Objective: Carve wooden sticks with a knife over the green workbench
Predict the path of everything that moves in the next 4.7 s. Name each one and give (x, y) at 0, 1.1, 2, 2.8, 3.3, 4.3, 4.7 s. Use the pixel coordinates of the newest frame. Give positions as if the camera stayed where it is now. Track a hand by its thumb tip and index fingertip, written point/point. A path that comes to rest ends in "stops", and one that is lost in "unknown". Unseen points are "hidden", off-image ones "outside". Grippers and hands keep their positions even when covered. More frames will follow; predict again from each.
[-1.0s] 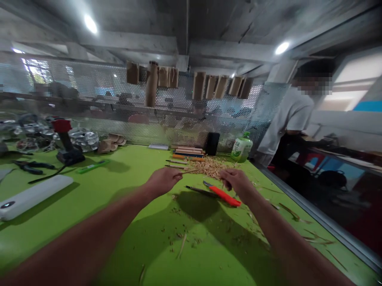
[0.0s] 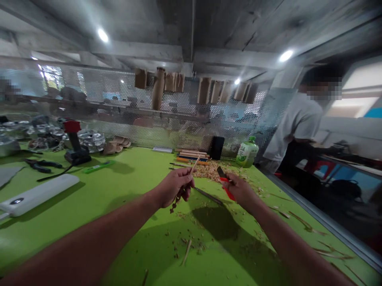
red utility knife: (226, 184) (217, 185) (228, 179) (218, 187) (235, 177) (233, 179) (221, 186)
knobbly carved wooden stick: (186, 184) (189, 198) (192, 200) (189, 200) (191, 204) stops
left hand: (194, 177)/(198, 172) (204, 190)/(206, 188) (204, 193)/(207, 183) (204, 189)/(208, 186) (206, 194)/(209, 182) (206, 193)/(210, 179) (204, 189)/(206, 178)
right hand: (222, 182)/(222, 183) (208, 187)/(206, 186) (217, 178)/(216, 181) (208, 188)/(210, 193) (223, 174)/(225, 182) (220, 177)/(221, 184) (209, 188)/(211, 193)

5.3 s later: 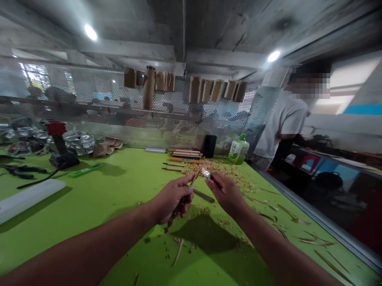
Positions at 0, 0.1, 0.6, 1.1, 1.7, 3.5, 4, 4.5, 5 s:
red utility knife: (212, 180) (207, 183) (221, 174) (209, 182) (218, 187) (228, 183) (230, 182) (224, 183) (207, 173)
knobbly carved wooden stick: (183, 199) (183, 200) (183, 205) (182, 200) (191, 199) (206, 189) (205, 189) (196, 196) (181, 186)
pair of thin twigs: (173, 167) (173, 167) (173, 167) (173, 167) (173, 167) hidden (156, 147) stops
left hand: (194, 190)/(197, 175) (195, 190)/(197, 176) (196, 193)/(200, 178) (195, 190)/(196, 175) (205, 190)/(202, 189) unknown
right hand: (207, 181)/(209, 186) (202, 184)/(202, 187) (214, 173)/(217, 181) (203, 183)/(205, 187) (209, 177)/(212, 183) (216, 174)/(220, 180) (219, 171)/(222, 178) (214, 170)/(218, 180) (201, 171)/(202, 172)

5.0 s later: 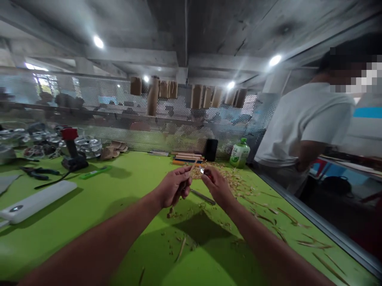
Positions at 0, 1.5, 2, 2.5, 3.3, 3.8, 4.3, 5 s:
red utility knife: (207, 176) (205, 182) (225, 172) (206, 182) (206, 182) (224, 171) (206, 183) (213, 178)
knobbly carved wooden stick: (183, 188) (185, 194) (185, 202) (185, 197) (185, 198) (185, 202) (186, 198) (185, 198)
left hand: (192, 175)/(197, 169) (196, 182)/(200, 173) (199, 186)/(203, 174) (197, 183)/(202, 174) (199, 185)/(201, 173) (200, 187)/(202, 174) (198, 185)/(201, 172) (198, 185)/(199, 171)
right hand: (202, 174)/(202, 175) (200, 183)/(200, 186) (217, 170)/(217, 177) (202, 183)/(204, 187) (203, 183)/(205, 187) (217, 170)/(221, 179) (201, 184)/(203, 189) (209, 178)/(212, 184)

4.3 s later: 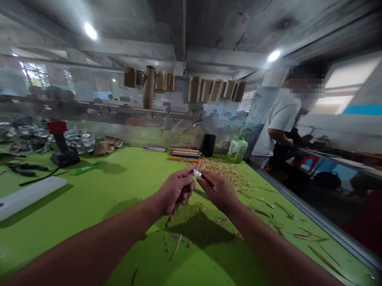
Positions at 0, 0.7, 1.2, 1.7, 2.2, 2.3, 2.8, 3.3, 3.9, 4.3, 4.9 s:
red utility knife: (204, 178) (211, 173) (207, 175) (208, 176) (206, 176) (213, 171) (207, 175) (226, 165) (206, 176) (216, 171) (205, 178)
right hand: (198, 179)/(200, 184) (206, 173)/(209, 179) (203, 175)/(205, 180) (203, 176)/(205, 181) (202, 176)/(204, 182) (209, 170)/(211, 177) (202, 177)/(203, 182) (218, 163)/(222, 174) (200, 178)/(203, 183) (210, 170)/(214, 179) (199, 179)/(205, 186)

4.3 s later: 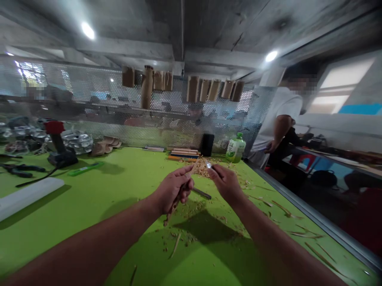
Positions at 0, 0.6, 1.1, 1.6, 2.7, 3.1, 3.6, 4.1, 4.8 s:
red utility knife: (214, 171) (203, 177) (207, 176) (207, 175) (222, 165) (201, 181) (208, 175) (209, 174) (204, 177)
left hand: (193, 177)/(195, 165) (193, 182)/(195, 165) (190, 183)/(195, 164) (192, 184)/(197, 167) (194, 187)/(199, 168) (193, 184)/(197, 168) (194, 183)/(197, 167) (194, 185)/(198, 168) (193, 180)/(198, 169)
right hand: (208, 169)/(213, 178) (198, 179)/(203, 186) (202, 175)/(208, 182) (203, 174)/(206, 181) (215, 164)/(220, 174) (195, 182)/(201, 189) (202, 174)/(207, 182) (203, 173)/(208, 180) (198, 178)/(204, 185)

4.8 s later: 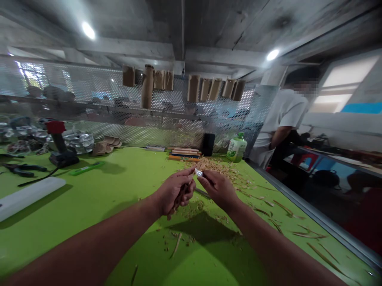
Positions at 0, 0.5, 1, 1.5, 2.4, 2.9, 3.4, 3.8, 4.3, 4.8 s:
red utility knife: (205, 176) (223, 166) (203, 179) (206, 176) (205, 176) (211, 174) (205, 176) (229, 163) (204, 177) (205, 176)
right hand: (199, 178)/(205, 185) (215, 164)/(220, 174) (197, 180)/(202, 186) (200, 176)/(206, 183) (200, 176)/(204, 183) (206, 173)/(211, 180) (199, 178)/(206, 185) (220, 162)/(226, 173) (199, 177)/(205, 184) (200, 177)/(207, 185)

